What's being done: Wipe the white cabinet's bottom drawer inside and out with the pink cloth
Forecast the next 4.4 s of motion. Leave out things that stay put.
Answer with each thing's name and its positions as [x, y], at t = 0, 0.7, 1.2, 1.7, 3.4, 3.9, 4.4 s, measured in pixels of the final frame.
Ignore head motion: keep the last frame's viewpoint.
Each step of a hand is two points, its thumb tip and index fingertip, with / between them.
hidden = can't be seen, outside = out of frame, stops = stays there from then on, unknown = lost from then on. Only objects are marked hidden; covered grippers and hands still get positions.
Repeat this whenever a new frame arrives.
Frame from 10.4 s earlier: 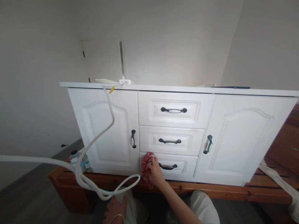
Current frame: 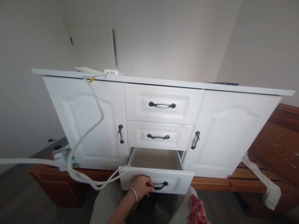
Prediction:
pink cloth: hidden hidden [181, 167] [128, 154] hidden hidden [200, 179]
white drawer with black handle: [156, 183] [155, 163] [156, 162] [156, 162] [156, 163] [156, 204] [155, 208]
left hand: [153, 191]/[153, 187] [151, 170]/[153, 166] [112, 192]/[106, 187] [112, 193]/[105, 188] [155, 173]/[157, 166] [152, 223]/[158, 212] [102, 213]/[104, 203]

